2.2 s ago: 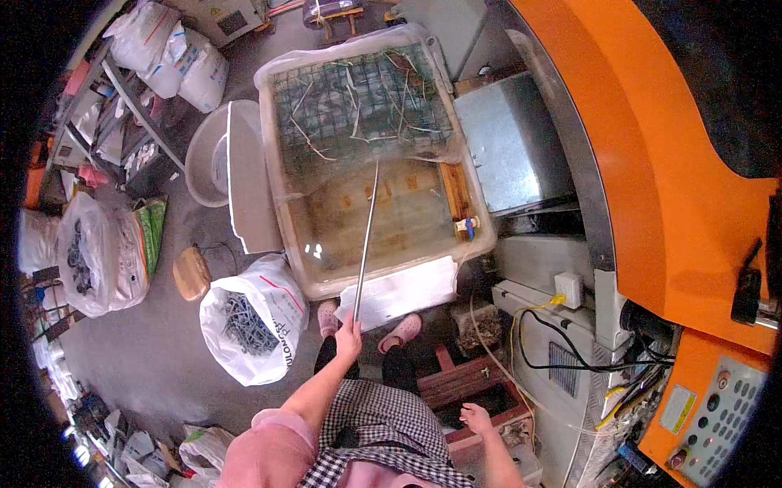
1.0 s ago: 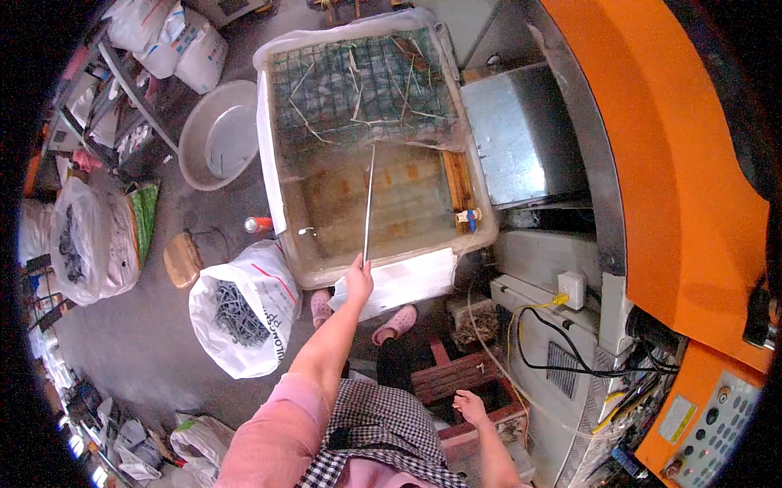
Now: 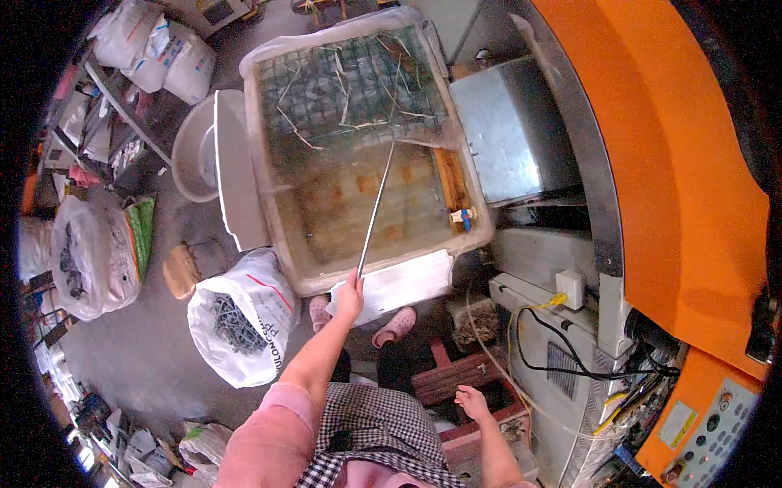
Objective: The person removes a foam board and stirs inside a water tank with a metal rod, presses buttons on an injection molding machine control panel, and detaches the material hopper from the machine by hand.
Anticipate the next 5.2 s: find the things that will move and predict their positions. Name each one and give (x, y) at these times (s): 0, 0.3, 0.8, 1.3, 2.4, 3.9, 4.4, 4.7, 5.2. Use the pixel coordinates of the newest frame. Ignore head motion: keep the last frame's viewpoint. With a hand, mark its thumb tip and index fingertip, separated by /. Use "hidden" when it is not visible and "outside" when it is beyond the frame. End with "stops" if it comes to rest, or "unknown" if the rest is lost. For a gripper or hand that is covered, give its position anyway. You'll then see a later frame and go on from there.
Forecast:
long thin metal rod: (375, 213) (388, 196) (386, 188) (363, 220) (241, 328) (326, 272) (312, 269) (314, 301) hidden
left hand: (361, 280)/(355, 269) (378, 249)/(373, 239) (379, 233)/(373, 224) (347, 290)/(342, 285) (238, 407)/(239, 400) (313, 343)/(310, 344) (309, 333)/(306, 329) (335, 361)/(330, 354) outside
right hand: (457, 394)/(458, 389) (457, 393)/(458, 389) (450, 393)/(450, 389) (444, 392)/(445, 388) (421, 422)/(424, 418) (461, 441)/(461, 435) (426, 468)/(430, 464) (424, 481)/(427, 479) outside

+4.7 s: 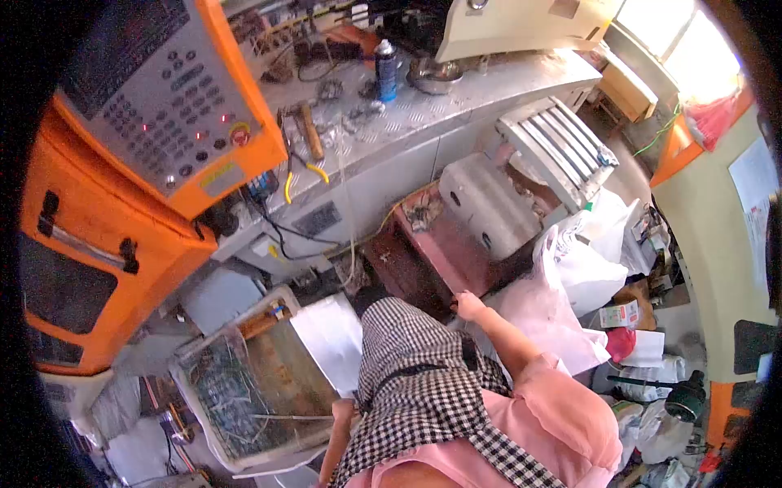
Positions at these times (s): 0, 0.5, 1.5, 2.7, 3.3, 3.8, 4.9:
left hand: (351, 400)/(350, 403) (345, 195)/(342, 185) unknown
right hand: (450, 308)/(455, 302) (445, 267)/(447, 258) (511, 142)/(510, 137) (563, 5)/(559, 12) outside outside outside

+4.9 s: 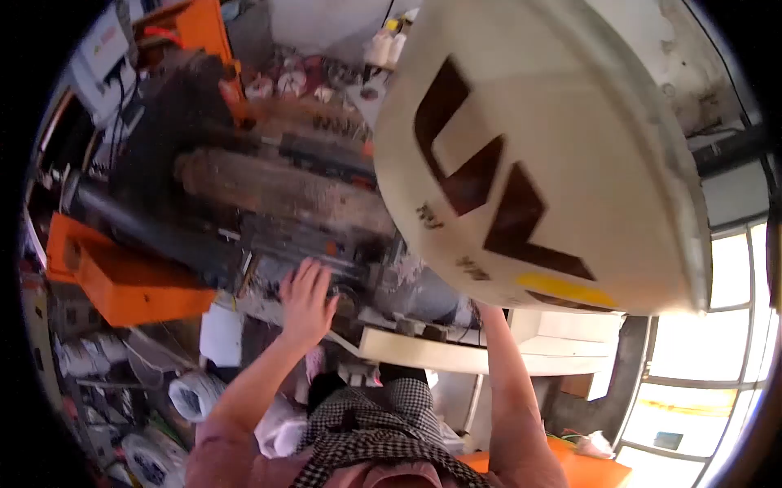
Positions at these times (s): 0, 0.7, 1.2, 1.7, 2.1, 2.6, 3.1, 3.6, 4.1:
left hand: (332, 293)/(323, 268) (407, 225)/(398, 220) (411, 232)/(403, 228) (400, 221)/(405, 239) (412, 237)/(417, 242) (414, 239)/(420, 245) (412, 238)/(419, 243) (411, 241)/(418, 242) (407, 241)/(413, 241)

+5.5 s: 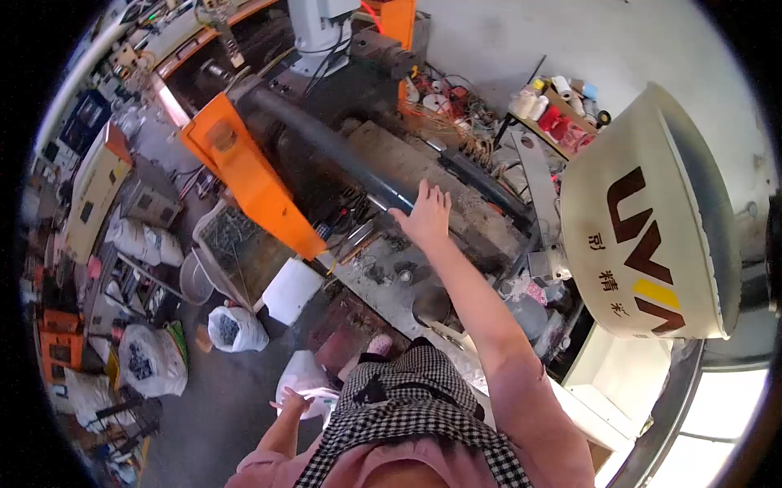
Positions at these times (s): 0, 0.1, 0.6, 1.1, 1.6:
left hand: (310, 398)/(291, 389) (313, 411)/(299, 405) (310, 413)/(312, 409) (277, 435)/(278, 427) (297, 451)/(296, 448)
right hand: (396, 215)/(427, 180) (394, 212)/(424, 173) (391, 209)/(406, 176) stops

